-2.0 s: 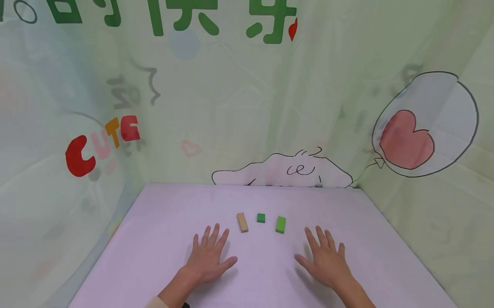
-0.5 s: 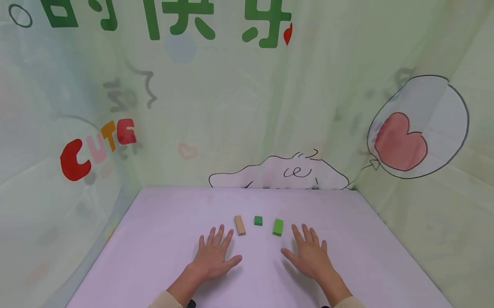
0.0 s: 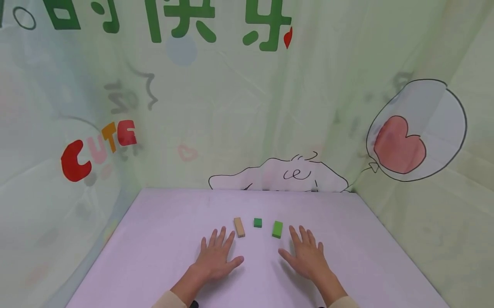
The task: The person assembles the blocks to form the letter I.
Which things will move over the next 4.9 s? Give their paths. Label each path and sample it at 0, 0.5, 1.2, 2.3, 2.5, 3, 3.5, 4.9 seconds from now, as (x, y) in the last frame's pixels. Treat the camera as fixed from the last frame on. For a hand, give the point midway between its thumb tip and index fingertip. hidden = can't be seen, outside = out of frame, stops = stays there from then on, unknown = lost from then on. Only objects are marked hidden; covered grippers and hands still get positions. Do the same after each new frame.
left hand: (249, 244) (249, 241) (250, 239) (251, 233) unknown

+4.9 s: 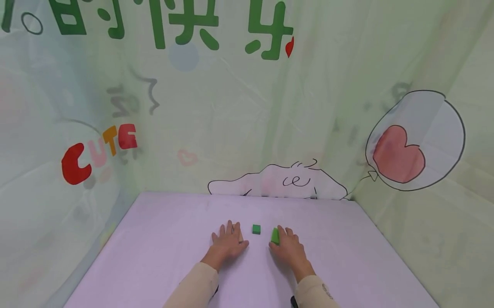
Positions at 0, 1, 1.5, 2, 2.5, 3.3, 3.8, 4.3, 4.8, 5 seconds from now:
light green rectangular block: (276, 236) (275, 236) (275, 237) (274, 236) (274, 236) (271, 237) (269, 240) (268, 243) (267, 246) (265, 246)
right hand: (287, 235) (286, 235) (286, 235) (285, 235) (284, 235) (280, 235) (278, 237) (276, 241) (275, 244) (273, 244)

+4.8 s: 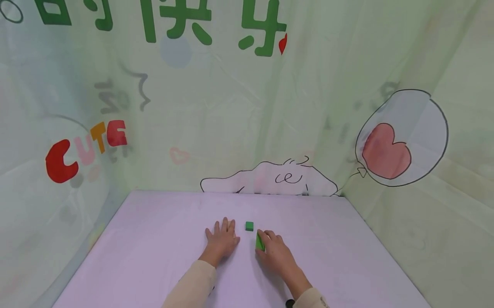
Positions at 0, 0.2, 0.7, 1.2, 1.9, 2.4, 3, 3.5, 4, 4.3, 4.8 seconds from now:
light green rectangular block: (260, 242) (259, 242) (257, 245) (255, 248) (254, 254) (252, 260) (251, 266) stops
right hand: (268, 240) (266, 241) (265, 243) (263, 246) (261, 252) (260, 259) (259, 265) (259, 268) (258, 272) (259, 277) (258, 277)

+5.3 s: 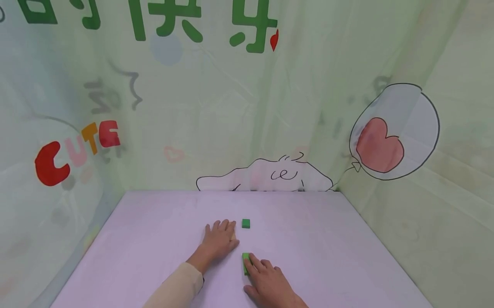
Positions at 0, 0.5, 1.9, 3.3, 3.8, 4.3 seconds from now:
natural wood rectangular block: (233, 234) (238, 238) (246, 241) stops
left hand: (248, 230) (253, 233) (261, 239) stops

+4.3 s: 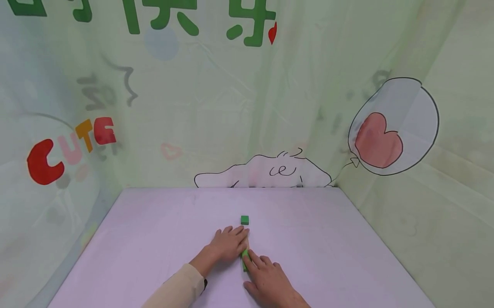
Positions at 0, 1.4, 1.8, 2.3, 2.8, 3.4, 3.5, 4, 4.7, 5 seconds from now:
right hand: (254, 270) (257, 276) (258, 277) (258, 275) (258, 275) (259, 271) (260, 269) (265, 252) (268, 232) (267, 229)

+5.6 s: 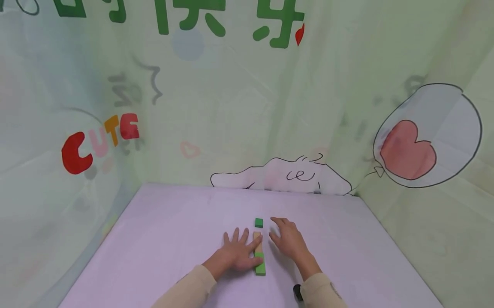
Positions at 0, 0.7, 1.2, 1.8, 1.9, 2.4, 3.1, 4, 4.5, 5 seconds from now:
right hand: (282, 226) (281, 221) (279, 219) (277, 219) (277, 220) (275, 219) (273, 221) stops

